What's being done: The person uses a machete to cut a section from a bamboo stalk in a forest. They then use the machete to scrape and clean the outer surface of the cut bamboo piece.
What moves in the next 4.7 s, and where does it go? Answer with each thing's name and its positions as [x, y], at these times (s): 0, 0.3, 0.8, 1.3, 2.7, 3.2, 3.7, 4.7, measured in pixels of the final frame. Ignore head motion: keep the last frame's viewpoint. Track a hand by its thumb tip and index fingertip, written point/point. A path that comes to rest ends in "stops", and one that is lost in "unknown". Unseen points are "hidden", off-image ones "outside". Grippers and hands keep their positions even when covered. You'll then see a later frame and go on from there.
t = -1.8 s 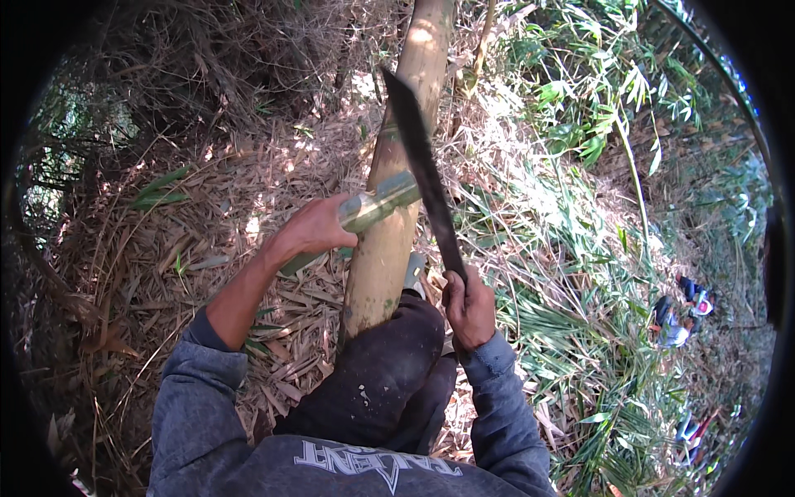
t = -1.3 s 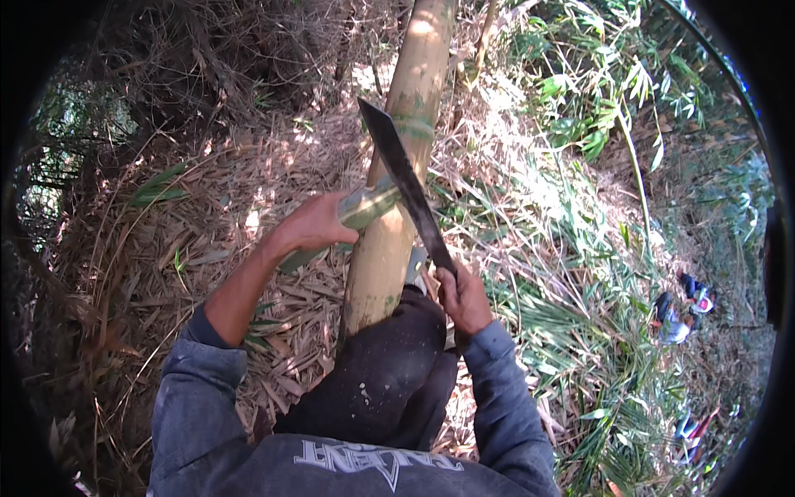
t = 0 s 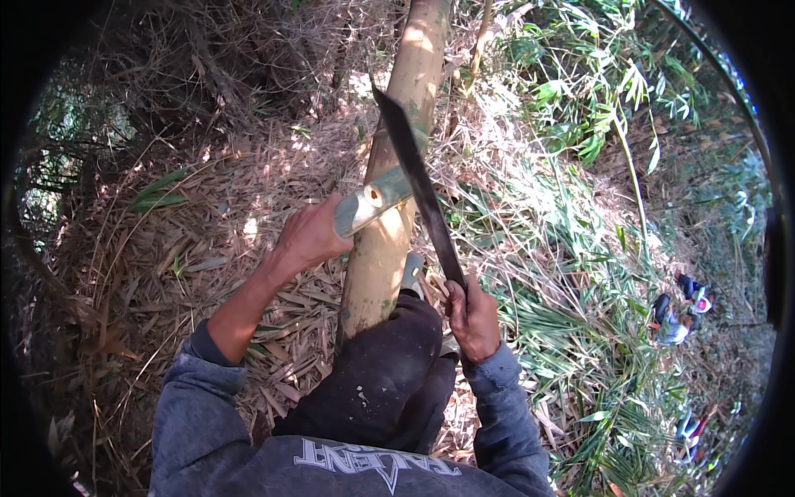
machete with wooden handle: [427, 205] [435, 218] [424, 223] [430, 201] [417, 192] [409, 209] [419, 201] [417, 214]
right hand: [451, 286]/[454, 290] [446, 273]/[446, 270] [448, 280]/[445, 296] [449, 277]/[449, 283] [443, 269]/[444, 268] [434, 270]/[441, 273] [441, 275]/[442, 275] [449, 289]/[451, 292]

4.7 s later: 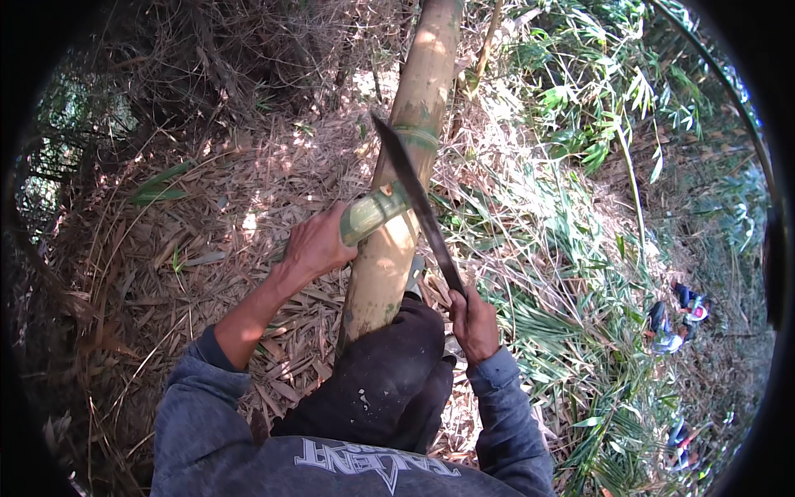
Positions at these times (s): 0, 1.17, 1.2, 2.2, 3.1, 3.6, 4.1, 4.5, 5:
machete with wooden handle: [425, 217] [465, 192] [456, 197] [441, 206] [416, 216] [419, 218] [506, 181] [506, 182] [421, 214]
left hand: [352, 246]/[347, 207] [353, 249]/[355, 207] [354, 249]/[358, 208] [351, 241]/[344, 207] [362, 252]/[355, 216] [358, 253]/[352, 214] [355, 246]/[360, 214] [353, 243]/[359, 233] [359, 243]/[349, 207]
right hand: [454, 294]/[455, 297] [458, 279]/[456, 280] [458, 276]/[456, 277] [456, 284]/[455, 293] [438, 276]/[449, 281] [442, 271]/[449, 271] [474, 269]/[466, 268] [466, 270]/[460, 270] [450, 278]/[456, 284]

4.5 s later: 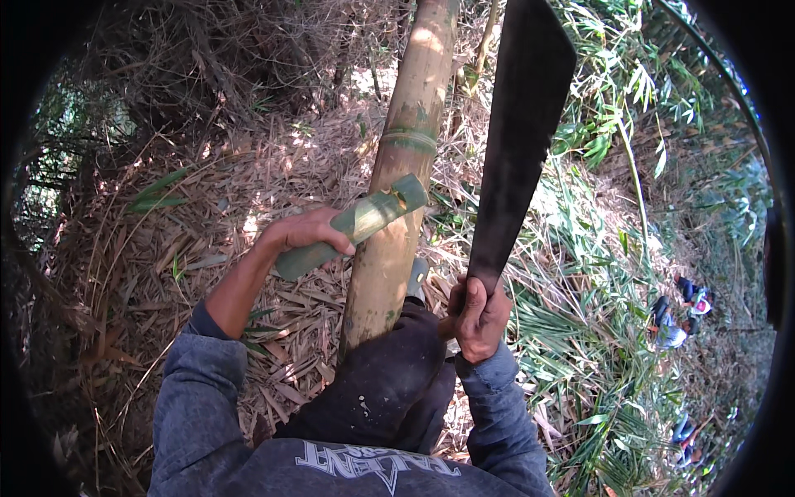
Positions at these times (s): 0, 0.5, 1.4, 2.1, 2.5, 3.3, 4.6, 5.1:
machete with wooden handle: [507, 186] [420, 220] [432, 219] [471, 195] [415, 214] [423, 208] [416, 193] [425, 200]
short green bamboo section: [353, 226] [359, 224] [363, 224] [358, 223] [357, 224] [357, 218] [362, 210] [363, 217]
left hand: [350, 251]/[357, 239] [357, 250]/[346, 214] [358, 244]/[348, 214] [356, 245]/[344, 215] [354, 245]/[345, 213] [365, 244]/[352, 208] [369, 238]/[368, 208] [366, 239]/[368, 219]
right hand: [466, 278]/[461, 278] [451, 285]/[456, 291] [455, 291]/[455, 302] [467, 285]/[462, 292] [435, 281]/[441, 283] [445, 289]/[450, 292] [435, 269]/[441, 271] [455, 280]/[455, 282]

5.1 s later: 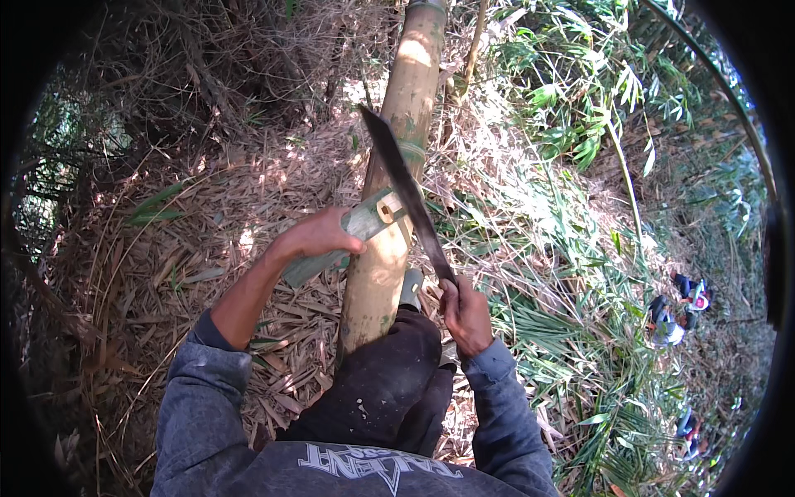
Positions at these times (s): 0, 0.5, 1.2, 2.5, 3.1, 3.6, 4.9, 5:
machete with wooden handle: [414, 209] [415, 219] [391, 217] [457, 188] [557, 308] [549, 424] [556, 453] [556, 438]
short green bamboo section: [355, 227] [356, 229] [356, 220] [366, 254] [404, 371] [387, 451] [381, 395] [353, 393]
left hand: [359, 248]/[361, 229] [362, 247]/[362, 219] [357, 247]/[349, 210] [362, 286]/[368, 245] [387, 397]/[382, 345] [384, 471]/[389, 418] [376, 425]/[379, 379] [368, 420]/[365, 368]
right hand: [446, 284]/[446, 286] [438, 285]/[445, 285] [422, 286]/[432, 283] [411, 290]/[428, 247] [449, 394]/[473, 353] [474, 464]/[474, 434] [451, 492]/[474, 469] [468, 479]/[487, 451]

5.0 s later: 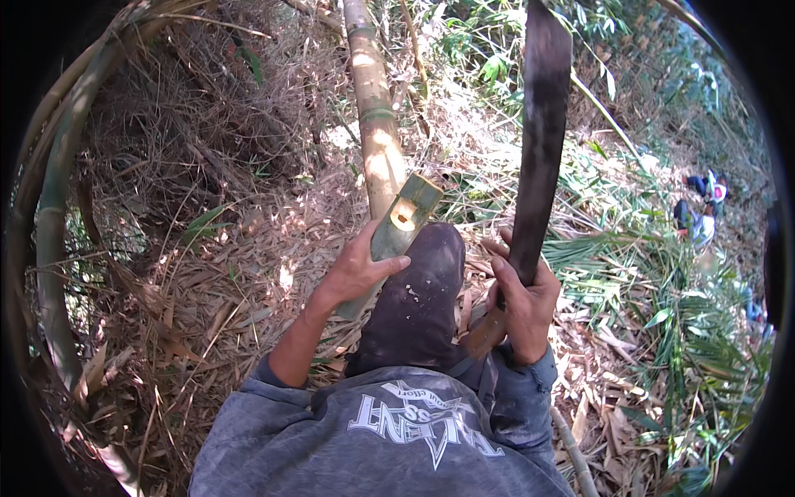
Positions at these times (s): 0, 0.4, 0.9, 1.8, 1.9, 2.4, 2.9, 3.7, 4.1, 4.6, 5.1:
machete with wooden handle: [538, 180] [506, 245] [506, 263] [503, 272] [502, 272] [498, 269] [494, 264] [465, 217] [492, 242] [508, 259] [518, 252]
short green bamboo section: [389, 241] [382, 248] [376, 235] [365, 228] [364, 228] [365, 228] [369, 220] [397, 247] [405, 240] [450, 258] [411, 241]
left hand: [407, 259]/[393, 222] [389, 232]/[396, 238] [349, 208]/[383, 215] [339, 213]/[360, 210] [340, 212]/[357, 211] [345, 213]/[362, 211] [370, 215]/[366, 200] [370, 230]/[392, 230] [395, 236]/[407, 222] [464, 292]/[454, 245] [385, 228]/[404, 225]
right hand: [499, 257]/[504, 232] [495, 310]/[492, 301] [493, 320]/[489, 312] [490, 328]/[486, 321] [488, 328]/[484, 321] [488, 327]/[483, 320] [484, 326]/[479, 317] [446, 268]/[447, 266] [464, 279]/[467, 267] [484, 298]/[485, 277] [481, 296]/[485, 268]

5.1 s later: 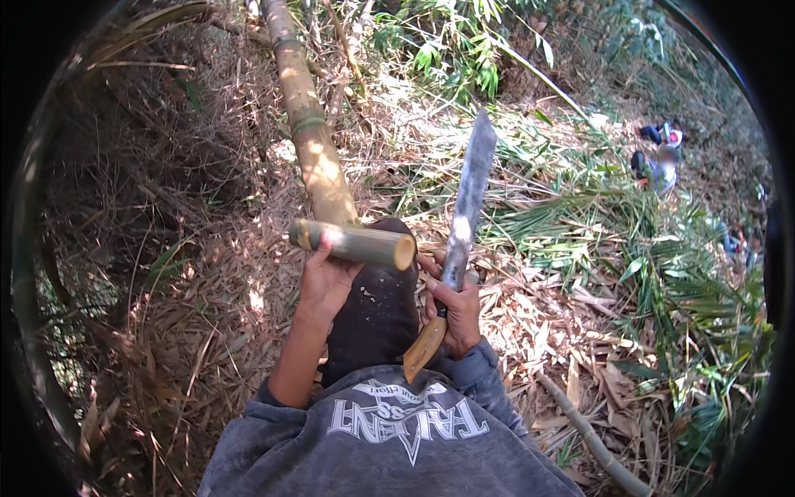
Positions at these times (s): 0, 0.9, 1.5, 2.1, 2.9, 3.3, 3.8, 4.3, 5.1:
machete with wooden handle: [462, 234] [453, 191] [455, 183] [381, 191] [367, 186] [353, 182] [369, 179] [418, 195] [417, 167]
short green bamboo section: [354, 244] [372, 239] [352, 215] [307, 229] [315, 236] [314, 240] [324, 239] [340, 206] [341, 229]
left hand: [325, 236]/[345, 230] [346, 257]/[368, 266] [350, 254]/[332, 225] [311, 235]/[301, 234] [321, 249]/[308, 236] [315, 245]/[315, 239] [317, 245]/[329, 247] [369, 227]/[361, 207] [296, 241]/[285, 223]
right hand: [432, 285]/[433, 255] [396, 236]/[409, 217] [442, 214]/[436, 212] [413, 232]/[408, 234] [398, 224]/[395, 217] [405, 224]/[397, 205] [391, 224]/[390, 220] [400, 252]/[404, 237] [413, 232]/[413, 208]

